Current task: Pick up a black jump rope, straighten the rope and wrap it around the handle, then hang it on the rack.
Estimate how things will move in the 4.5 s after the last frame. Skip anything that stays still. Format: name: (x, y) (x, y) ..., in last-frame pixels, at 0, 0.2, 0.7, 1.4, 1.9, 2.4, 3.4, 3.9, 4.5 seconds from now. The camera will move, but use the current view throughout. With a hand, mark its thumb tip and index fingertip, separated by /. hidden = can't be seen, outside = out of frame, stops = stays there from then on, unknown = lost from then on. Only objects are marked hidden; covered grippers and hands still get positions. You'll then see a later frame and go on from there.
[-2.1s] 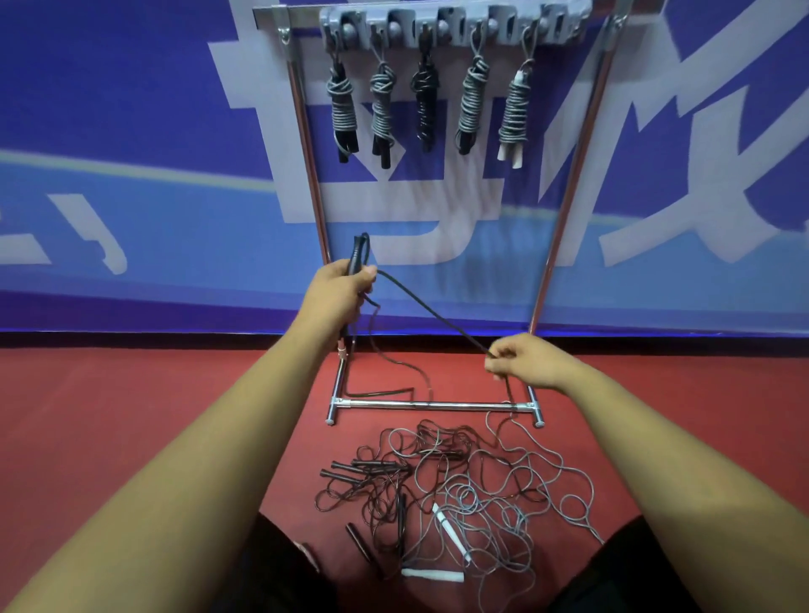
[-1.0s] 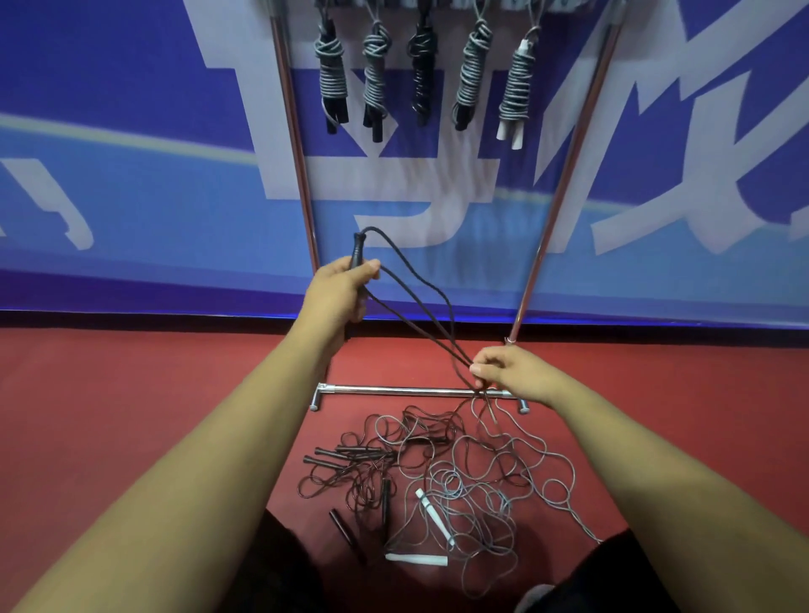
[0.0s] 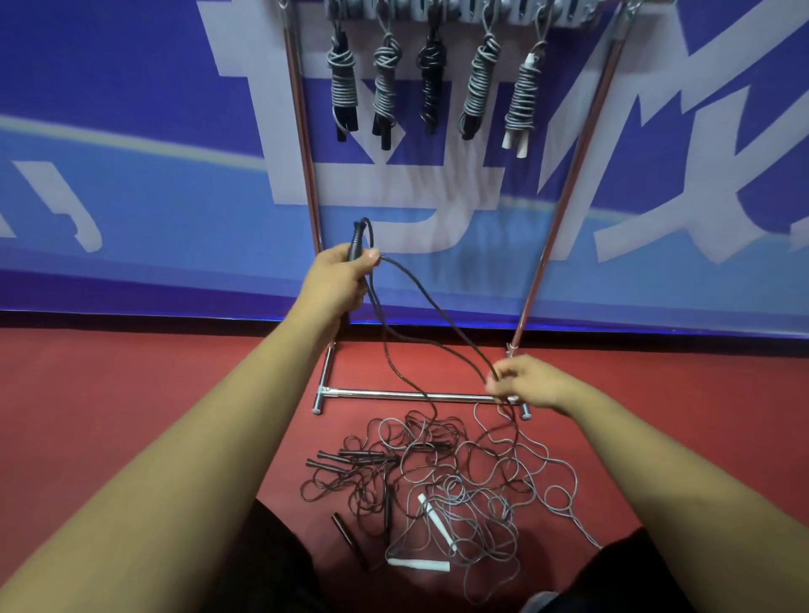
black jump rope: (358, 245) (354, 264) (405, 276) (398, 278) (369, 254) (407, 286) (426, 314) (359, 270) (424, 316)
left hand: (372, 253)/(366, 263) (365, 274)/(369, 273) (425, 284)/(412, 299) (411, 285)/(422, 289) (384, 262)/(381, 274) (419, 295)/(431, 293) (435, 324)/(443, 327) (379, 271)/(382, 277) (440, 323)/(429, 336)
right hand: (486, 391)/(493, 396) (491, 369)/(493, 383) (449, 302)/(456, 312) (453, 296)/(454, 302) (488, 399)/(487, 401) (450, 311)/(443, 313) (448, 334)/(448, 336) (480, 408)/(484, 416) (438, 326)/(439, 336)

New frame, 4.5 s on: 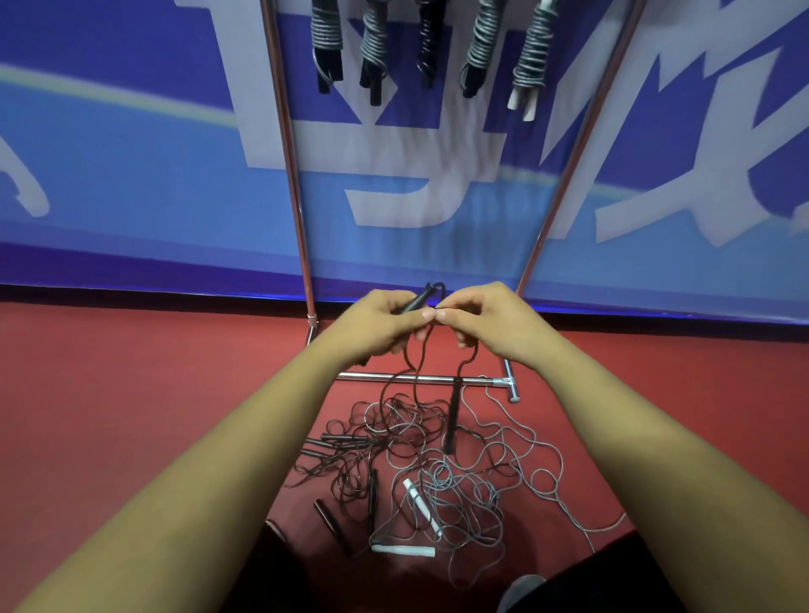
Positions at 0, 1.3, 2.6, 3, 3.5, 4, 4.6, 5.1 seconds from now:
black jump rope: (418, 301) (423, 344) (433, 322) (436, 316) (392, 278) (356, 271) stops
left hand: (437, 310)/(424, 324) (435, 328)/(445, 345) (433, 346)/(444, 347) (440, 336)/(450, 345) (409, 295)/(409, 292) (376, 271)/(376, 267) (371, 268)/(379, 258) (369, 280)/(370, 285)
right hand: (435, 313)/(436, 324) (460, 315)/(462, 313) (455, 280)/(449, 281) (464, 274)/(452, 273) (451, 298)/(447, 302) (421, 313)/(410, 323) (400, 327)/(395, 334) (399, 342)/(401, 345)

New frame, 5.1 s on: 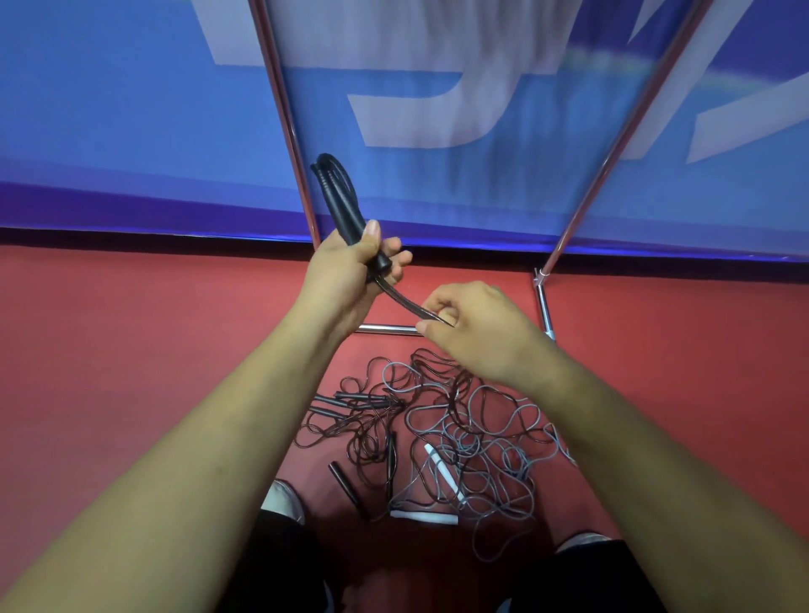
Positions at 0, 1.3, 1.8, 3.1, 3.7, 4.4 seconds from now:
black jump rope: (349, 217) (474, 332) (475, 296) (397, 262) (484, 368) (454, 236)
left hand: (377, 228)/(377, 236) (477, 352)/(448, 366) (465, 321)/(467, 332) (392, 280)/(389, 270) (472, 381)/(470, 381) (441, 253)/(448, 210)
right hand: (419, 320)/(422, 325) (490, 297)/(528, 277) (516, 279)/(506, 273) (465, 284)/(466, 289) (485, 259)/(492, 262) (494, 256)/(502, 271)

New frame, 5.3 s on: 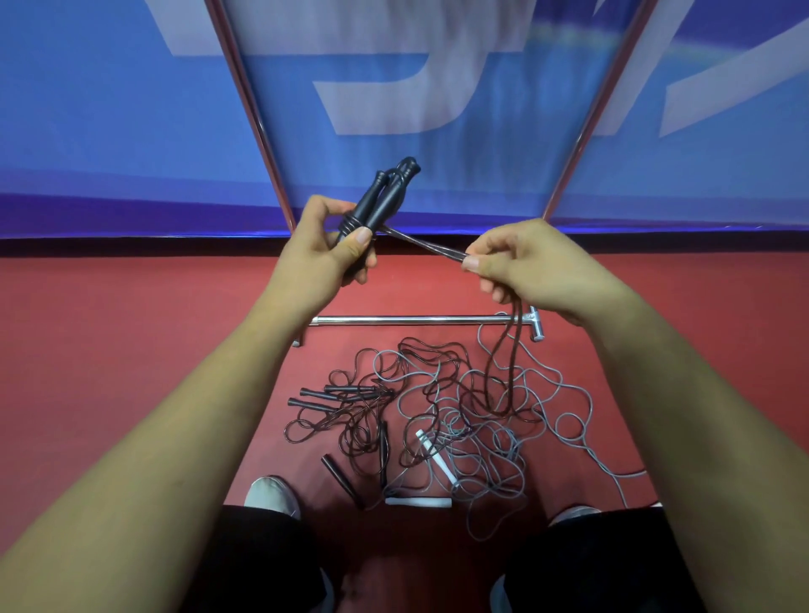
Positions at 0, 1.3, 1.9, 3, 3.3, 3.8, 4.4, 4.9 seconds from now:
black jump rope: (375, 210) (440, 347) (448, 288) (372, 214) (357, 222) (366, 229) (435, 328) (412, 248)
left hand: (362, 233)/(354, 219) (427, 359)/(428, 354) (439, 310)/(445, 318) (372, 227)/(371, 220) (349, 227)/(352, 229) (357, 247)/(354, 240) (438, 354)/(409, 341) (412, 264)/(420, 234)
right hand: (467, 261)/(468, 272) (450, 251)/(462, 265) (478, 234)/(486, 245) (472, 267)/(469, 281) (458, 257)/(459, 270) (456, 269)/(458, 270) (452, 256)/(460, 260) (472, 254)/(476, 258)

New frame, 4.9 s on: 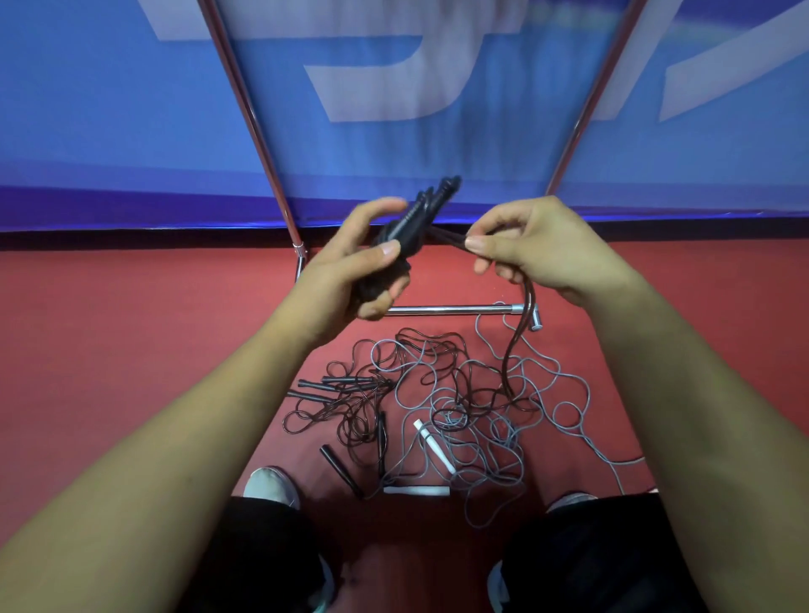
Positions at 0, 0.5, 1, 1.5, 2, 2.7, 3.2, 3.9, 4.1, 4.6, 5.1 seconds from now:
black jump rope: (404, 235) (366, 216) (359, 214) (411, 287) (426, 279) (376, 239) (387, 245) (431, 313) (427, 265) (375, 235) (376, 231)
left hand: (404, 252)/(413, 221) (363, 216)/(372, 222) (357, 225)/(352, 220) (425, 320)/(393, 294) (431, 297)/(423, 299) (376, 223)/(382, 231) (391, 258)/(389, 251) (447, 332)/(431, 327) (431, 279)/(430, 284) (376, 216)/(390, 208) (389, 244)/(377, 232)
right hand: (466, 241)/(470, 245) (455, 257)/(465, 257) (451, 257)/(451, 256) (438, 243)/(434, 251) (460, 225)/(466, 231) (454, 257)/(466, 260) (461, 266)/(472, 267) (438, 271)/(453, 253) (461, 244)/(457, 239) (460, 250)/(476, 252) (440, 249)/(450, 257)

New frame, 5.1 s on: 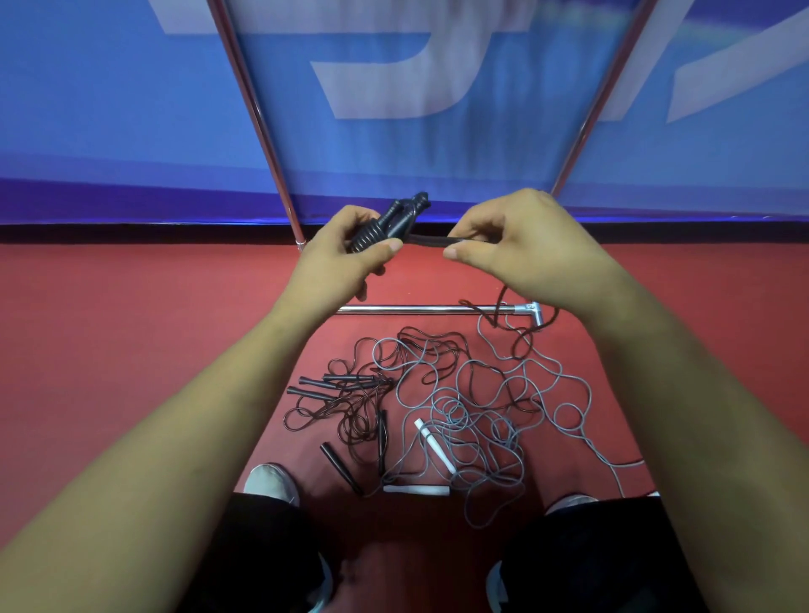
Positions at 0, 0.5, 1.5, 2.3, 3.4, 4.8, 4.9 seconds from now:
black jump rope: (382, 229) (428, 296) (391, 247) (399, 261) (405, 257) (407, 284) (412, 296)
left hand: (395, 243)/(383, 230) (454, 316)/(424, 287) (394, 216)/(409, 207) (422, 275)/(402, 257) (410, 220)/(420, 249) (423, 297)/(403, 265) (427, 310)/(409, 279)
right hand: (447, 248)/(457, 256) (438, 259)/(444, 262) (464, 241)/(471, 251) (436, 273)/(458, 285) (457, 246)/(445, 243) (455, 293)/(468, 298) (449, 296)/(458, 300)

